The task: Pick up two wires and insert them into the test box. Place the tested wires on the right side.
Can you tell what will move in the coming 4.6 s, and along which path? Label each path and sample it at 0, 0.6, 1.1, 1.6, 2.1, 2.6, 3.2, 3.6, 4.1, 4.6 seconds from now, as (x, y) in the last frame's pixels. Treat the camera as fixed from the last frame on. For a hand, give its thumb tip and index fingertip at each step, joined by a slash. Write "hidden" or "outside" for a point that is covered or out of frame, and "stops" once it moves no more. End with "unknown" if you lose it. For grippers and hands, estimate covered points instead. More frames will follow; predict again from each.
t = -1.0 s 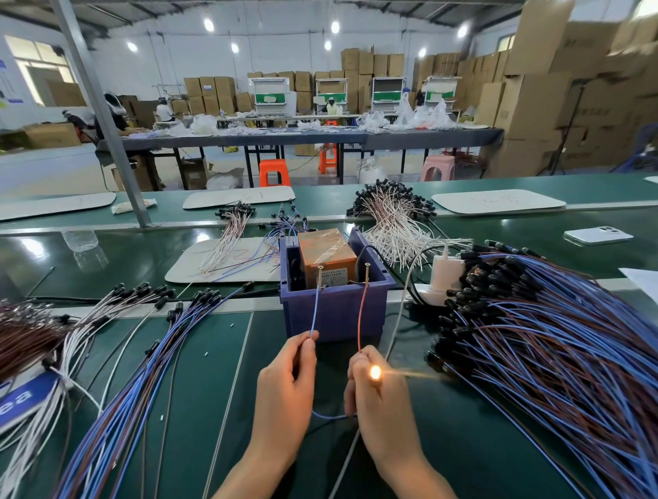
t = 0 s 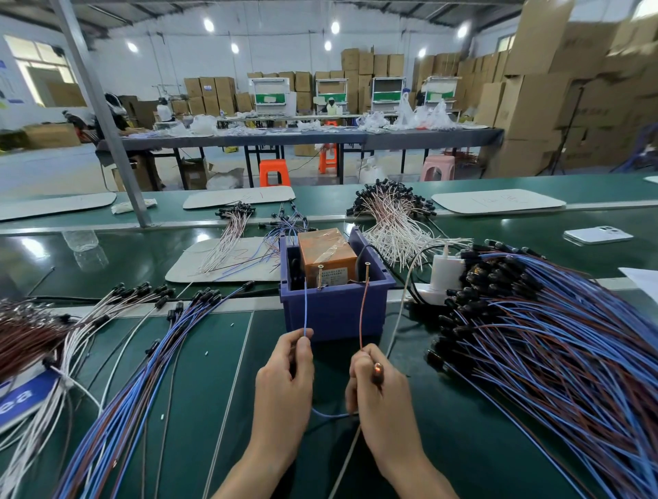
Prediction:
blue and brown wire pair with small bulb socket: (374, 383) (377, 381) (378, 380) (377, 379) (375, 382) (445, 401) (640, 286) outside (653, 331) (633, 316)
left hand: (305, 339)/(316, 335) (308, 341)/(319, 337) (311, 343)/(324, 341) (312, 344)/(324, 342) (313, 344)/(324, 337) (264, 348)/(249, 325) (651, 272)/(652, 250) outside outside outside/(650, 278)
right hand: (359, 356)/(349, 382) (361, 358)/(350, 383) (361, 357)/(351, 384) (361, 358)/(350, 385) (358, 359)/(344, 386) (433, 362)/(409, 349) (568, 261)/(538, 292) (623, 290)/(602, 331) (635, 306)/(624, 345) (646, 301)/(628, 310)

